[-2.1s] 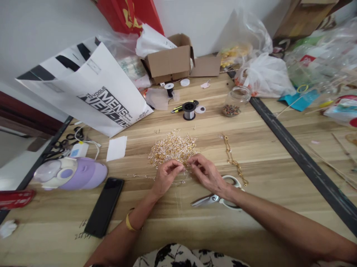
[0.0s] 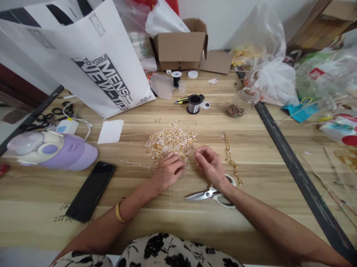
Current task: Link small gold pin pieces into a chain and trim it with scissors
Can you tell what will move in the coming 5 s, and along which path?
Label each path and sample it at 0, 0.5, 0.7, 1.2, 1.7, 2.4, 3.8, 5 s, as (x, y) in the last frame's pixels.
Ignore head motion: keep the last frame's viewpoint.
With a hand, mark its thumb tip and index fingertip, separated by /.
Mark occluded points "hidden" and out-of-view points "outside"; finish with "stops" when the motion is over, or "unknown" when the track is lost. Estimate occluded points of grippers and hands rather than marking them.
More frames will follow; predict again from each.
left hand: (185, 168)/(185, 169) (183, 166)/(182, 167) (180, 163)/(181, 165) (185, 171)/(189, 171) (186, 172)/(189, 171) (187, 174)/(190, 171) (181, 165)/(184, 165) (188, 157)/(187, 159)

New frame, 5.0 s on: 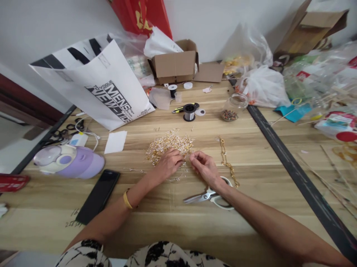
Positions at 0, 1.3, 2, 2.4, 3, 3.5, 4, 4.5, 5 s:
thin chain of small gold pins: (190, 157) (186, 160) (183, 164) stops
right hand: (190, 157)/(191, 161) (188, 160)/(189, 163) (185, 165)/(186, 168) (185, 166)/(186, 168) (186, 167)/(185, 169) stops

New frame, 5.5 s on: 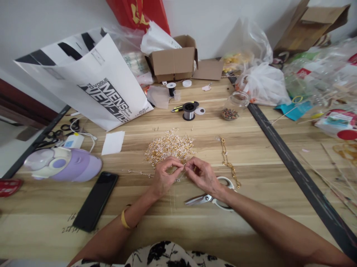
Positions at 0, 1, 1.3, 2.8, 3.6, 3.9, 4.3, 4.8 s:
left hand: (184, 168)/(184, 169) (184, 167)/(183, 167) (183, 167)/(182, 166) (180, 163)/(181, 162) (183, 166)/(181, 171) (181, 166)/(180, 171) (182, 167)/(179, 172) (175, 160)/(175, 164)

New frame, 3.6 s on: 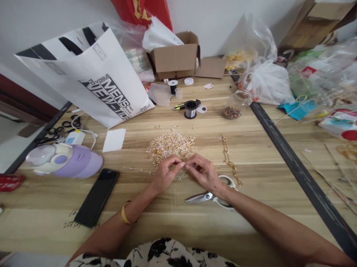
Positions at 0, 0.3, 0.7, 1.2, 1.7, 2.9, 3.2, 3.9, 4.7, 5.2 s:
thin chain of small gold pins: (185, 165) (183, 165) (184, 165) (187, 162) (188, 155) (188, 161) (187, 161) (184, 167) stops
left hand: (184, 164)/(182, 169) (183, 164)/(181, 169) (183, 164)/(181, 170) (176, 158)/(176, 161) (174, 156)/(176, 156) (175, 155)/(177, 155) (176, 156)/(176, 158) (184, 166)/(183, 170) (173, 159)/(174, 159) (171, 158)/(171, 160)
right hand: (187, 167)/(186, 168) (186, 168)/(184, 165) (186, 168)/(184, 168) (189, 162)/(187, 163) (191, 159)/(188, 155) (189, 162)/(190, 165) (188, 163)/(189, 165) (187, 169)/(185, 170) stops

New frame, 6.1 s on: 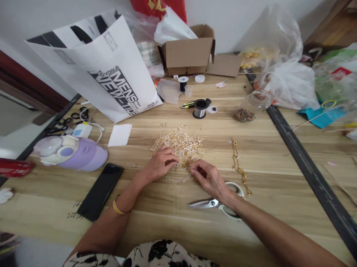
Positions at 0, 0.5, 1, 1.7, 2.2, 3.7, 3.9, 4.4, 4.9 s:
left hand: (178, 162)/(179, 164) (177, 163)/(178, 165) (175, 154)/(177, 155) (186, 156)/(190, 155) (185, 157)/(182, 160) (191, 154)/(190, 157) stops

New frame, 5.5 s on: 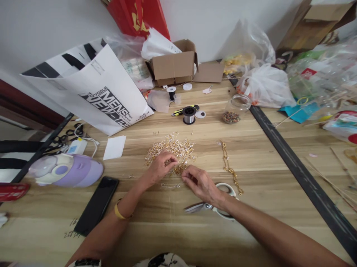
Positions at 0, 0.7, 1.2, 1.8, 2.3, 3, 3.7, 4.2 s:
left hand: (179, 162)/(176, 164) (179, 170)/(178, 172) (181, 172)/(180, 173) (182, 172)/(181, 174) (182, 173)/(182, 175) stops

